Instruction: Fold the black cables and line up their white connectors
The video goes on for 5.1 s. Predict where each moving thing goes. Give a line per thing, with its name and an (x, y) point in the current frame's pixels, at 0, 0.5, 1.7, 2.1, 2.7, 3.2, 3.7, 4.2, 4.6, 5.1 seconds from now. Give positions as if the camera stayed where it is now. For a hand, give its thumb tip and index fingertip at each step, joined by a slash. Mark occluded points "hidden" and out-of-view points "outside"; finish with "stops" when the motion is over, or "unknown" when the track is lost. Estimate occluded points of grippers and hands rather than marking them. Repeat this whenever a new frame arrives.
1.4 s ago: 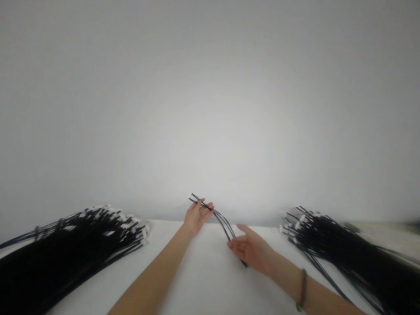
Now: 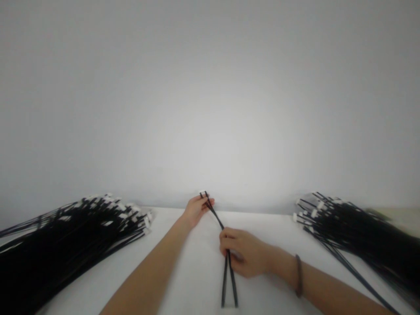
black cable with white connectors: (224, 233) (227, 233) (239, 222) (233, 216) (231, 198) (228, 208) (231, 220) (233, 225) stops
left hand: (208, 198)/(209, 196) (209, 196)/(211, 196) (237, 207)/(233, 203) (230, 209)/(224, 213) (214, 195)/(215, 197) (215, 195)/(212, 197) (221, 201)/(222, 200) (230, 208)/(231, 206) stops
right hand: (236, 261)/(225, 258) (233, 272)/(225, 256) (247, 211)/(246, 209) (248, 204)/(252, 212) (250, 198)/(250, 195) (249, 196)/(246, 198) (244, 202)/(242, 206) (240, 210)/(238, 213) (239, 211)/(238, 211) (239, 211)/(239, 214)

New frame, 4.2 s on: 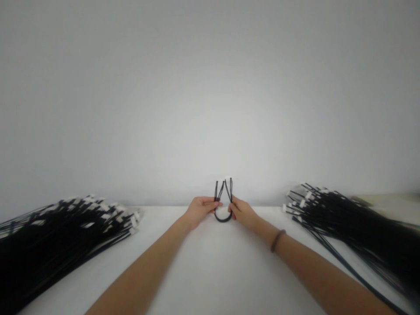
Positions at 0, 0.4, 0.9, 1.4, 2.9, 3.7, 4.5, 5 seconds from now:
black cable with white connectors: (223, 220) (222, 219) (223, 220) (222, 220) (225, 234) stops

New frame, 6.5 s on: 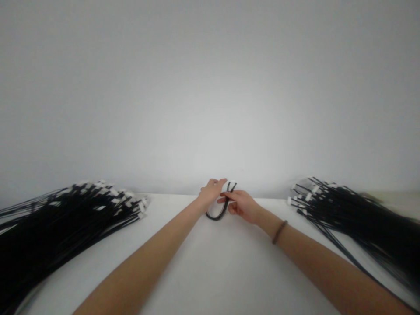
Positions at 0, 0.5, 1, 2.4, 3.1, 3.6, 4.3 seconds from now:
black cable with white connectors: (215, 218) (222, 207) (224, 211) (222, 215) (223, 215) (240, 242) (229, 260)
right hand: (225, 193)/(221, 197) (234, 193)/(234, 193) (232, 195)/(232, 198) (233, 197)/(232, 198) (233, 197)/(233, 198) (234, 205)/(229, 199) (235, 194)/(232, 199)

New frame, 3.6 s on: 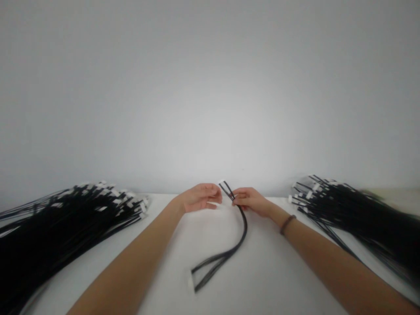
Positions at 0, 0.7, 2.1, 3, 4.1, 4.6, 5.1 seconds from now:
black cable with white connectors: (241, 241) (230, 259) (232, 266) (232, 264) (232, 262) (229, 259) (230, 220)
left hand: (214, 194)/(220, 194) (228, 198)/(230, 201) (227, 199)/(230, 202) (227, 194)/(230, 197) (231, 200)/(231, 200) (227, 196)/(229, 197) (200, 170)/(199, 171)
right hand: (235, 204)/(230, 199) (235, 193)/(232, 198) (233, 205)/(228, 193) (232, 204)/(226, 193) (233, 201)/(230, 196) (227, 219)/(223, 200) (226, 224)/(222, 218)

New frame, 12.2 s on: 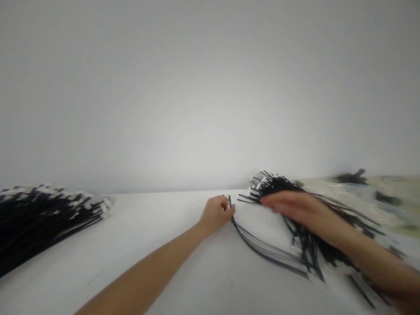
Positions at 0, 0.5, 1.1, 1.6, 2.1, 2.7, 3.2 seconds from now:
black cable with white connectors: (262, 250) (232, 203) (171, 226) (165, 227) (162, 233) (160, 239) (180, 197)
left hand: (230, 209)/(228, 212) (207, 158)/(200, 157) (179, 149)/(172, 145) (165, 171)/(158, 168) (165, 179)/(162, 178) (168, 181)/(169, 182) (159, 176)/(166, 177)

